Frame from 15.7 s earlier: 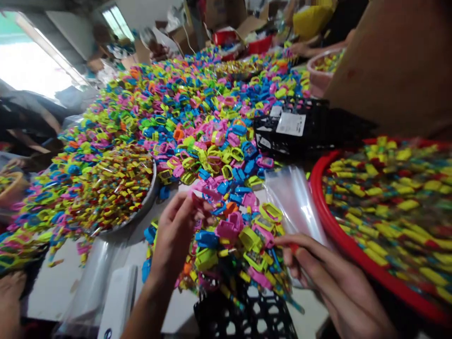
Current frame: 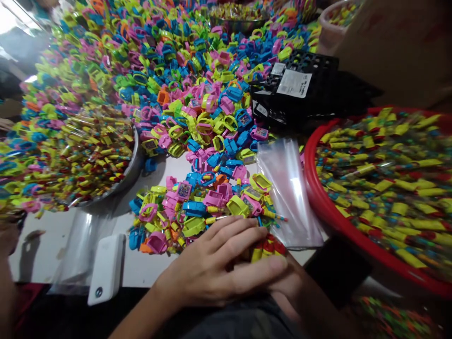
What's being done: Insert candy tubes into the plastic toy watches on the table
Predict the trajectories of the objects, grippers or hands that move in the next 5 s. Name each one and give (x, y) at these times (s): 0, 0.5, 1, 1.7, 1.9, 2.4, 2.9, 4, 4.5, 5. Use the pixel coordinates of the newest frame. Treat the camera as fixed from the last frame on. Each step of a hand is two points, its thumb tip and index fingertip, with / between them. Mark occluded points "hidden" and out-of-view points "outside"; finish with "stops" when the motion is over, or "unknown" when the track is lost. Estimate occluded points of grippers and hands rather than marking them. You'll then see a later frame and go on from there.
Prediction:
bunch of yellow candy tubes with red caps: hidden (308, 250) (310, 260) (271, 235) (271, 236) (265, 234) (288, 222) (281, 234) (285, 239) (276, 238)
pink toy watch: hidden hidden hidden (212, 215) (213, 216) (220, 226) hidden (254, 264) stops
left hand: (255, 269)/(278, 254) (196, 177)/(210, 169) (186, 148)/(187, 150) (188, 219)/(200, 224) (190, 221)/(201, 228) (201, 232)/(209, 239) (182, 171)/(188, 170) (226, 223)/(232, 221) (229, 233)/(239, 227) (227, 234)/(237, 226)

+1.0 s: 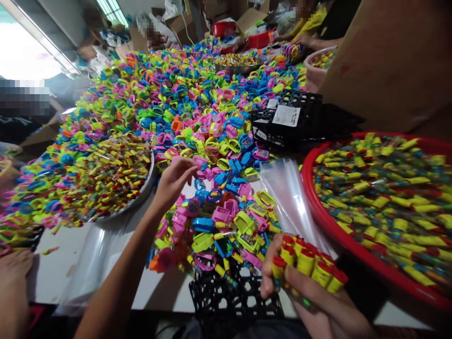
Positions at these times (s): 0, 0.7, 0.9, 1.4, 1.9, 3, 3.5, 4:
bunch of yellow candy tubes with red caps: (308, 264) (275, 245) (275, 247) (271, 247) (291, 235) (285, 246) (289, 250) (281, 250)
pink toy watch: hidden (221, 230) (223, 230) (229, 241) hidden (264, 280) stops
left hand: (199, 169)/(199, 171) (204, 229)/(212, 236) (205, 231)/(213, 239) (214, 242)/(221, 250) (192, 189)/(197, 188) (235, 236)/(240, 234) (238, 247)/(247, 240) (236, 248)/(245, 239)
right hand: (284, 256)/(275, 249) (242, 243)/(238, 231) (242, 245)/(237, 235) (239, 246)/(240, 239) (265, 228)/(267, 220) (252, 236)/(255, 234) (253, 244)/(260, 239) (246, 244)/(256, 238)

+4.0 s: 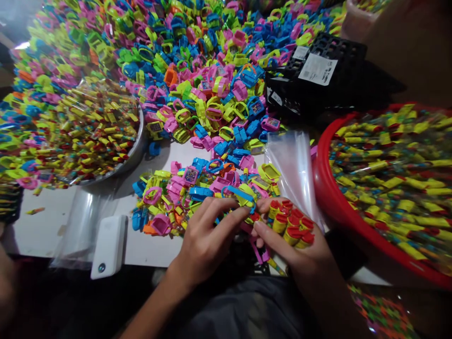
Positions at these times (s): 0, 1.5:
left hand: (236, 218)/(248, 211) (236, 232)/(250, 219)

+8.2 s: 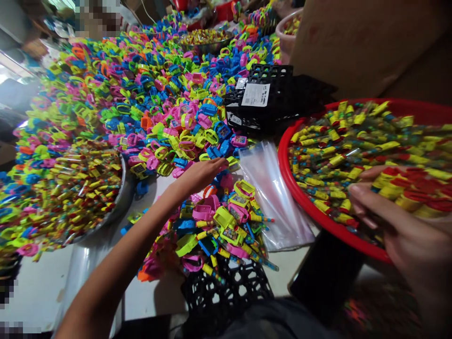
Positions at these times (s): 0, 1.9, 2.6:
bunch of yellow candy tubes with red caps: (413, 191) hidden (250, 247)
blue toy watch: hidden (195, 182) (187, 232)
left hand: (219, 169)/(227, 167) (190, 193)/(177, 188) (181, 249)/(175, 249)

